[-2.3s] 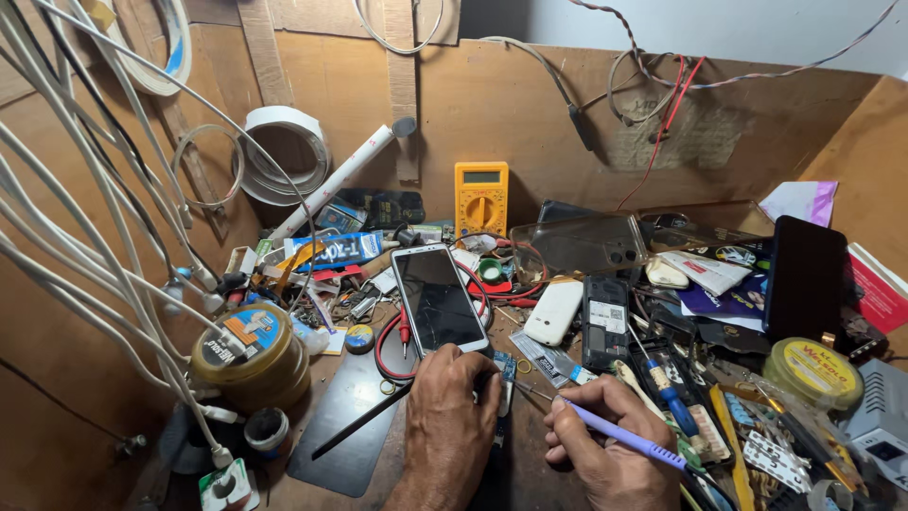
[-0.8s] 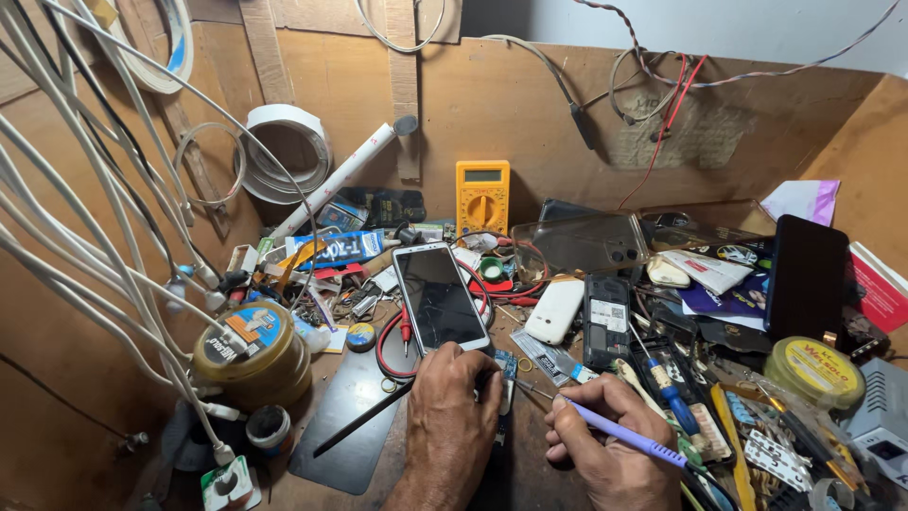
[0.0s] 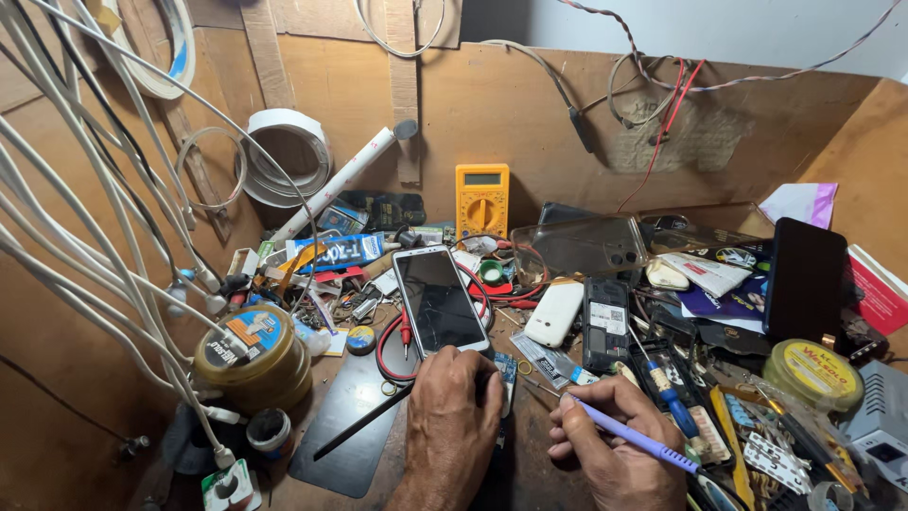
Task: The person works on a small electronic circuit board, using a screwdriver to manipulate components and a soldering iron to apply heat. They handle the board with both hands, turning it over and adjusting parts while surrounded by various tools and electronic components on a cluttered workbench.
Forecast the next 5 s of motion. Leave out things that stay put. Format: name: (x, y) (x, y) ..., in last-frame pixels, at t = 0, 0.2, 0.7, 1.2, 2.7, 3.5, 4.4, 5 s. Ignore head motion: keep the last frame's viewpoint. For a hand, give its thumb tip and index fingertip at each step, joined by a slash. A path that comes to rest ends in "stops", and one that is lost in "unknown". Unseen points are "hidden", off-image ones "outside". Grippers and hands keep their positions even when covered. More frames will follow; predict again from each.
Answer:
left hand: (496, 378)/(484, 380) (495, 377)/(483, 381) (503, 378)/(492, 374) (527, 402)/(518, 396) (511, 314)/(511, 304) (512, 315)/(515, 304) (517, 309)/(508, 306) (543, 400)/(529, 365)
right hand: (566, 395)/(567, 398) (565, 396)/(567, 398) (582, 388)/(577, 365) (553, 404)/(562, 387) (580, 385)/(584, 370) (576, 387)/(582, 369) (580, 391)/(583, 374) (563, 396)/(567, 379)

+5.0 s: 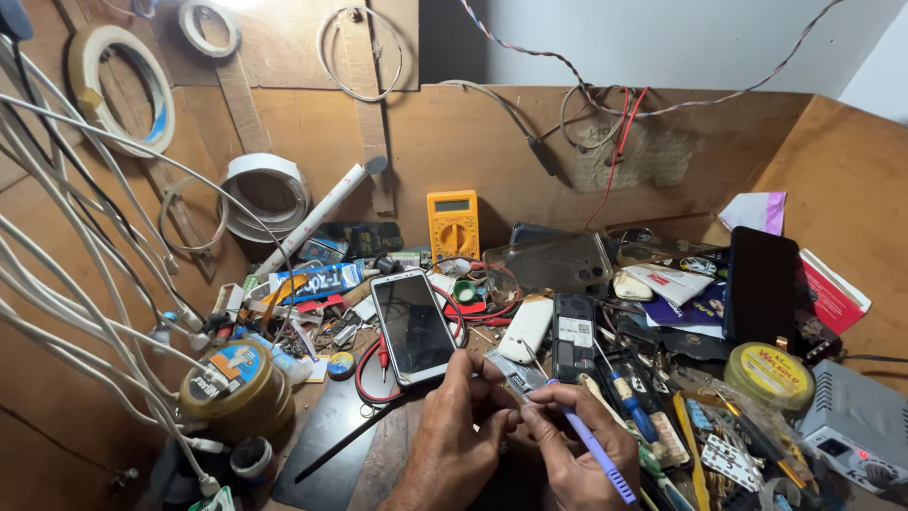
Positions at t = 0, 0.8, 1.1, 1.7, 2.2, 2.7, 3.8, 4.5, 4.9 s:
purple soldering iron: (586, 436) (590, 429) (580, 432) (593, 431) (613, 467) (601, 469) (595, 464) (648, 458) (645, 458)
left hand: (509, 415)/(493, 382) (520, 412)/(508, 371) (524, 414)/(504, 369) (512, 411)/(490, 368) (498, 412)/(490, 367) (495, 413)/(486, 366) (498, 414)/(481, 366) (514, 411)/(512, 373) (513, 412)/(505, 370)
right hand: (529, 410)/(533, 393) (541, 407)/(550, 396) (534, 408)/(544, 394) (552, 405)/(560, 390) (571, 430)/(573, 420) (555, 438)/(560, 428) (552, 440)/(557, 424) (611, 423)/(605, 414) (607, 423)/(599, 415)

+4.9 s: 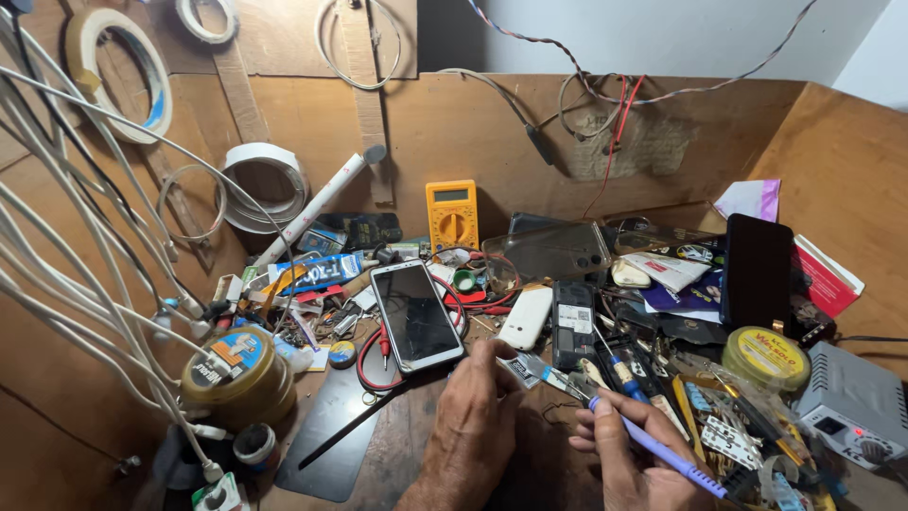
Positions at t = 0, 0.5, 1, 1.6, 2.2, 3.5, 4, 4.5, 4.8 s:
purple soldering iron: (644, 439) (644, 441) (641, 441) (638, 440) (629, 447) (543, 418) (544, 419) (554, 421) (562, 418)
small blue circuit board: hidden hidden (485, 383) (477, 402) (479, 378) (458, 386) stops
left hand: (515, 396)/(506, 354) (496, 377)/(499, 342) (494, 382)/(492, 344) (479, 387)/(472, 364) (502, 453)/(495, 422) (479, 432)/(468, 402) (477, 416)/(460, 376) (461, 380)/(434, 350) (462, 378)/(440, 349)
right hand: (607, 405)/(598, 398) (604, 405)/(598, 397) (604, 407)/(596, 396) (601, 406)/(594, 396) (595, 413)/(591, 403) (495, 419)/(501, 396) (498, 411)/(504, 393) (505, 404)/(512, 387) (525, 394)/(522, 378)

